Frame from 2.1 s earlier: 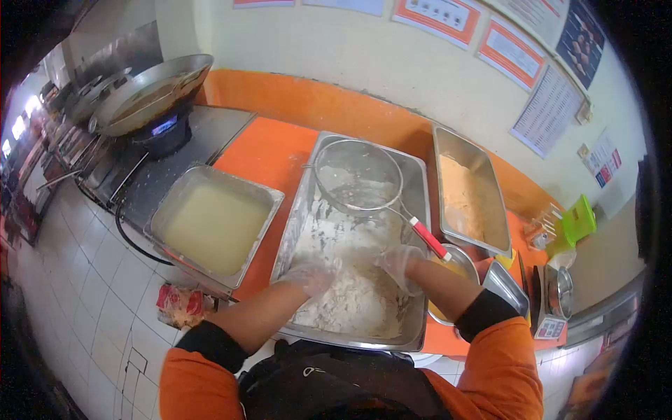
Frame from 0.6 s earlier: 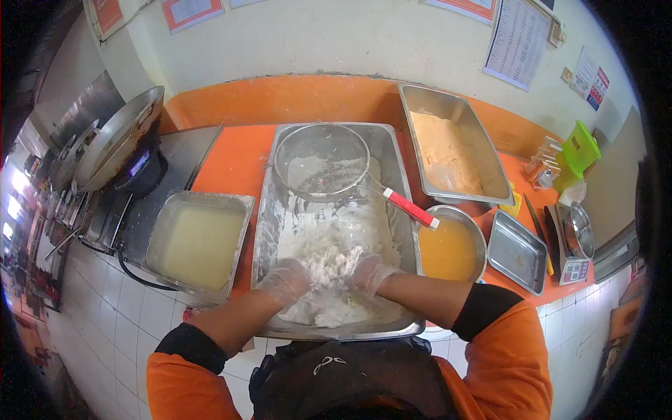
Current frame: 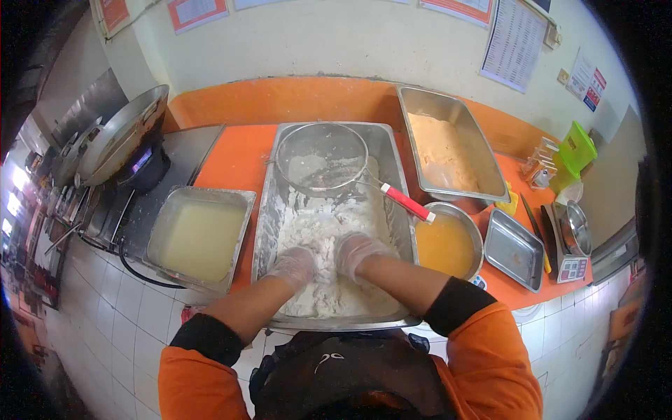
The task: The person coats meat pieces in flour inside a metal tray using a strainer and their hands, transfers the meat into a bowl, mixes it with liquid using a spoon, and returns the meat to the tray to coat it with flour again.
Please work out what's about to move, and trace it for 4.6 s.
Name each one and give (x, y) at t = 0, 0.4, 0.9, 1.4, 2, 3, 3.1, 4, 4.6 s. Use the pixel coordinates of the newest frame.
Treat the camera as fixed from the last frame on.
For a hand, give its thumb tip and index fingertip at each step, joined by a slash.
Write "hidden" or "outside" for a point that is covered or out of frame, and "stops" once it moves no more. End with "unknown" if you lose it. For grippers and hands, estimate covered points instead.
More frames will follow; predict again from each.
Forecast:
batch of flour-coated meat pieces: (326, 259) (326, 243) (326, 234) (324, 149) (312, 162) (312, 162) (312, 162) (312, 162) (326, 153)
left hand: (309, 268)/(307, 266) (309, 270)/(305, 258) (324, 243)/(324, 234) (306, 156)/(308, 147) (303, 267)/(298, 262) (310, 277)/(307, 269) (312, 263)/(306, 254) (328, 267)/(317, 266) (310, 128)/(317, 137)
right hand: (346, 262)/(346, 257) (341, 247)/(339, 240) (340, 245)/(333, 238) (333, 154)/(321, 143) (315, 258)/(313, 235) (317, 149)/(317, 136) (333, 187)/(333, 178) (331, 258)/(328, 269) (344, 144)/(338, 138)

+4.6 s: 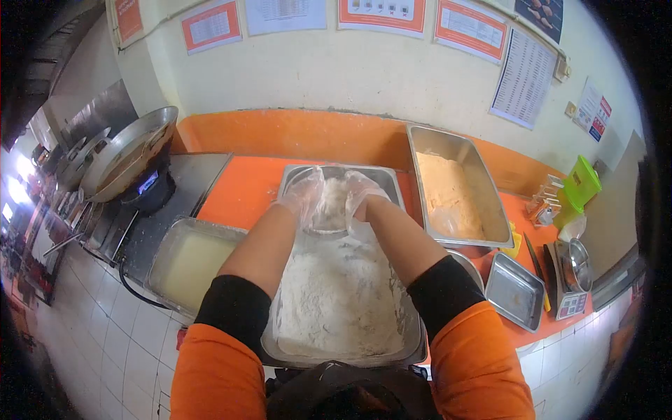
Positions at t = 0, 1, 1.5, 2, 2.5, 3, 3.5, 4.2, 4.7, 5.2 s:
round mesh strainer with red handle: (332, 208) (334, 232) (345, 228) (348, 223) (354, 221) (351, 219) (345, 224) (350, 217) (352, 212) (348, 203)
batch of flour-coated meat pieces: (334, 199) (330, 229) (343, 230) (343, 224) (348, 226) (345, 218) (343, 224) (340, 225) (346, 217) (342, 210)
left hand: (320, 175)/(326, 183) (308, 330)/(306, 327) (311, 333)/(310, 324) (294, 325)/(289, 322) (288, 323)/(286, 318) (291, 322)/(291, 310) (294, 317)/(290, 307) (293, 323)/(288, 317) (302, 309)/(297, 302) (292, 324)/(289, 317)
right hand: (353, 194)/(348, 187) (346, 266)/(333, 263) (335, 281)/(327, 277) (327, 273)/(323, 270) (324, 275)/(316, 272) (317, 281)/(311, 281) (313, 274)/(307, 275) (313, 281)/(311, 280) (318, 268)/(314, 273) (312, 263)/(306, 265)

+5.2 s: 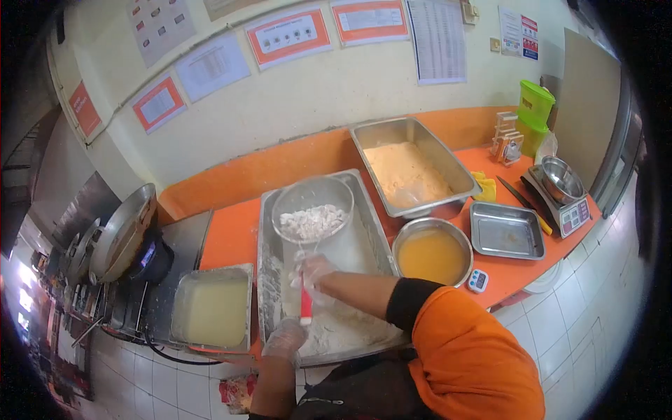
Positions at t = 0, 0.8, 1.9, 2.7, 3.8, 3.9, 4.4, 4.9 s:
small round steel bowl: (563, 180) (563, 180) (563, 180) (560, 170) (502, 222) (494, 221) (502, 222) (502, 222)
batch of flour-coated meat pieces: (312, 222) (315, 222) (303, 217) (301, 221) (301, 221) (301, 221) (290, 223) (287, 226)
left hand: (302, 330)/(298, 326) (301, 325)/(301, 321) (294, 327)/(296, 322) (306, 246)/(305, 245) (299, 336)/(301, 333) (301, 339)/(303, 336) (302, 330)/(305, 327) (302, 332)/(302, 329)
right hand: (296, 270)/(291, 273) (295, 249)/(290, 252) (354, 233)/(349, 226) (561, 200)/(558, 199) (522, 220)/(532, 225) (487, 201)/(499, 201) (291, 228)/(291, 220) (283, 234)/(279, 224)

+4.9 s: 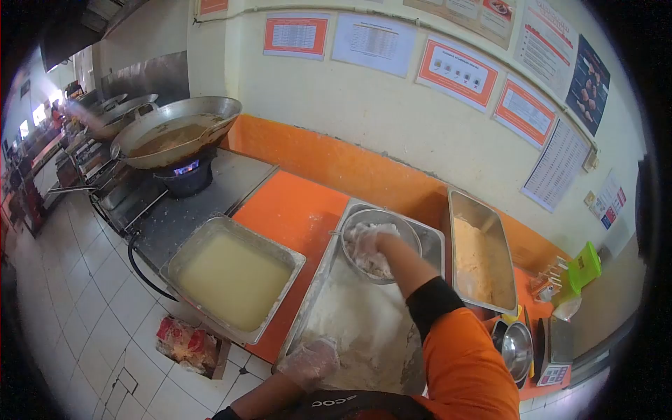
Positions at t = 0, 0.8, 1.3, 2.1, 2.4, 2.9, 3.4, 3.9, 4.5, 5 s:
batch of flour-coated meat pieces: (364, 246) (374, 250) (380, 249) (380, 249) (380, 249) (373, 249) (364, 249) (369, 250) (367, 248) (417, 233)
left hand: (329, 360)/(327, 355) (328, 359)/(327, 353) (321, 355)/(320, 350) (321, 346)/(321, 341) (316, 351)/(316, 344) (319, 352)/(318, 350) (325, 360)/(323, 353) (326, 354)/(322, 348) (324, 353)/(319, 348) (320, 352)/(316, 347)
right hand: (362, 254)/(361, 240) (379, 245)/(375, 239) (416, 223)/(414, 221) (524, 349)/(525, 346) (530, 314)/(529, 315) (389, 237)/(388, 234) (361, 240)/(361, 228) (379, 261)/(377, 251) (368, 253)/(368, 245) (412, 235)/(411, 224)

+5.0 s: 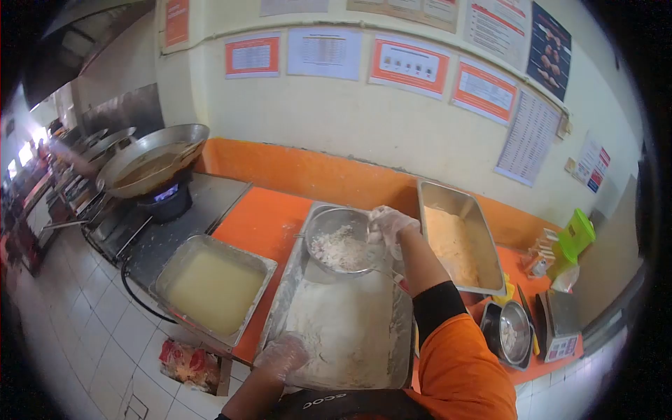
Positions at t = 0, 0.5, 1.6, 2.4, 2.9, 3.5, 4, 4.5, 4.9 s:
batch of flour-coated meat pieces: (376, 225) (507, 332) stops
right hand: (374, 228)/(373, 218) (515, 304)/(517, 295) (329, 258)/(328, 247) (357, 237)/(359, 233) (332, 239)/(330, 233) (332, 255)/(331, 248) (352, 248)/(353, 243) (443, 220)/(435, 221) (519, 312)/(518, 309)

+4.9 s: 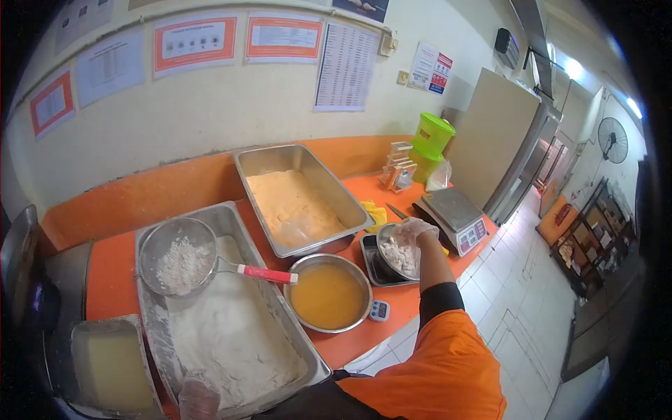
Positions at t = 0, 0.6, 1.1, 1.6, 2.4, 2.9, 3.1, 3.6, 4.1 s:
left hand: (205, 384)/(203, 377) (212, 392)/(210, 387) (214, 389)/(212, 386) (216, 393)/(211, 389) (215, 389)/(210, 384) (220, 389)/(215, 385) (216, 391)/(213, 389) stops
right hand: (400, 233)/(398, 231) (211, 245)/(206, 243) (182, 271)/(176, 264) (170, 251)/(169, 246) (172, 270)/(171, 266) (172, 255)/(164, 255) (199, 225)/(192, 224) (400, 230)/(402, 227) (252, 261)/(255, 254)

